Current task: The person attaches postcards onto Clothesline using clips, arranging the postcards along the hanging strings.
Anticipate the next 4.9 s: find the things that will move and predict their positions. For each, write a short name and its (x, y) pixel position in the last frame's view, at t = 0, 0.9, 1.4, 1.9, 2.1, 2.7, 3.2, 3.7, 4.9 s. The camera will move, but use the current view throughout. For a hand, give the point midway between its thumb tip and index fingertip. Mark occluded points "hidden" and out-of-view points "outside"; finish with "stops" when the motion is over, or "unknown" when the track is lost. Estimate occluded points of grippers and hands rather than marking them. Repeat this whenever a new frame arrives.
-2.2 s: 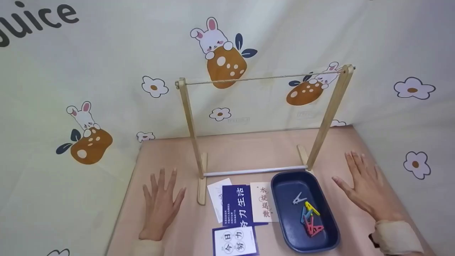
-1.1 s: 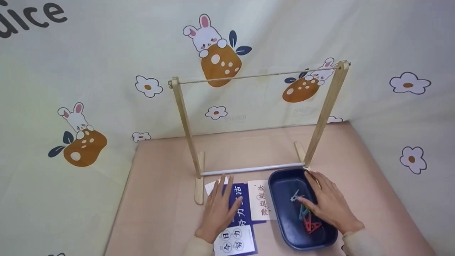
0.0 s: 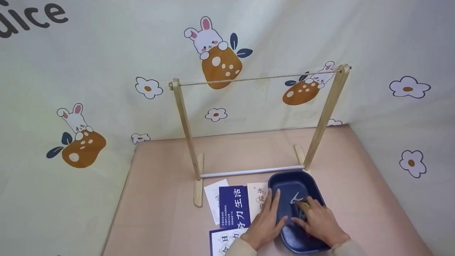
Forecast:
white postcard with navy border: (231, 243) (231, 243) (231, 243) (231, 243) (231, 243) (231, 243) (231, 243) (231, 243) (219, 245)
red clothespin: hidden hidden hidden hidden hidden (299, 208) (290, 203) (285, 202) (280, 206)
left hand: (280, 205) (274, 209) (273, 209) (273, 210) (273, 210) (268, 206) (248, 220) (223, 234) (208, 245)
right hand: (292, 213) (293, 221) (299, 216) (292, 209) (294, 205) (290, 206) (284, 205) (279, 204) (277, 207)

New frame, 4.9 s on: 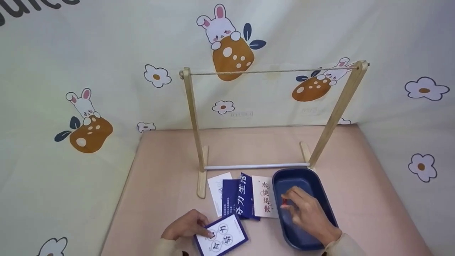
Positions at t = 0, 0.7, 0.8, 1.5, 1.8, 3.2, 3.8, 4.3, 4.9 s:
white postcard with navy border: (221, 237) (220, 170) (218, 162) (214, 120) (211, 104) (212, 101) (210, 97) stops
red clothespin: (285, 202) (267, 167) (262, 163) (237, 95) (230, 78) (216, 70) stops
left hand: (209, 236) (210, 178) (210, 171) (203, 133) (202, 118) (201, 113) (190, 114) (185, 122) (220, 144)
right hand: (281, 203) (260, 172) (256, 166) (234, 97) (226, 75) (208, 66) (213, 64) (227, 88) (262, 122)

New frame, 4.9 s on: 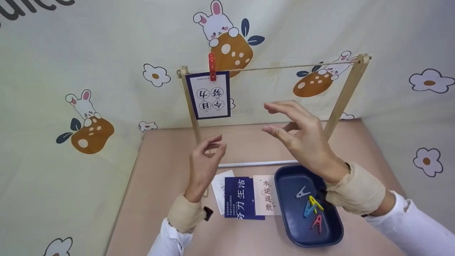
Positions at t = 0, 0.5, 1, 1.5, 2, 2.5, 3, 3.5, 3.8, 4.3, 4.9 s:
gray clothespin: (303, 193) (303, 193) (303, 193) (303, 193) (303, 193) (303, 193) (303, 193) (302, 195) (301, 195) (297, 192) (292, 188)
left hand: (220, 142) (247, 162) (264, 180) (275, 190) (276, 192) (279, 198) (279, 199) (279, 199) (279, 199) (276, 198) (256, 195)
right hand: (260, 119) (279, 147) (283, 168) (290, 180) (295, 186) (298, 189) (299, 195) (303, 196) (302, 197) (298, 194) (289, 190)

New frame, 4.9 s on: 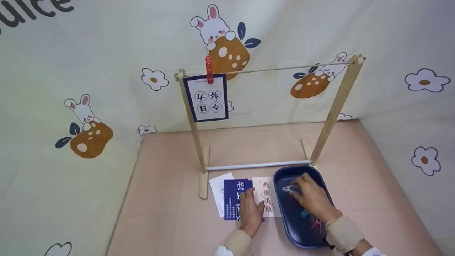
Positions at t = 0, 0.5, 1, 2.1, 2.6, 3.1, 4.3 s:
pale pink postcard with red characters: (265, 197) (265, 197) (265, 197) (266, 195) (267, 194) (260, 192) (239, 137)
gray clothespin: (290, 188) (286, 192) (282, 194) (282, 197) (280, 196) (283, 187) (270, 121)
left hand: (256, 197) (257, 198) (257, 201) (256, 199) (258, 195) (254, 195) (230, 144)
right hand: (288, 191) (285, 194) (281, 196) (281, 198) (280, 196) (281, 187) (266, 118)

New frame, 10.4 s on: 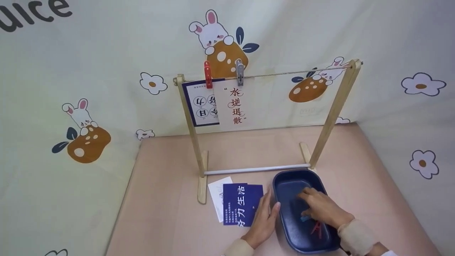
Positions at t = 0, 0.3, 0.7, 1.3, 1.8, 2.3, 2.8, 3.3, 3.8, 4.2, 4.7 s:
blue clothespin: (306, 216) (306, 216) (305, 217) (306, 215) (301, 210) (300, 212) (298, 212) (294, 209) (290, 211) (291, 214) (293, 210)
left hand: (272, 196) (277, 204) (278, 207) (278, 207) (278, 207) (278, 207) (275, 208) (247, 203) (245, 209) stops
right hand: (297, 207) (300, 211) (303, 214) (307, 213) (301, 210) (300, 212) (299, 212) (295, 209) (291, 210) (294, 214) (293, 208)

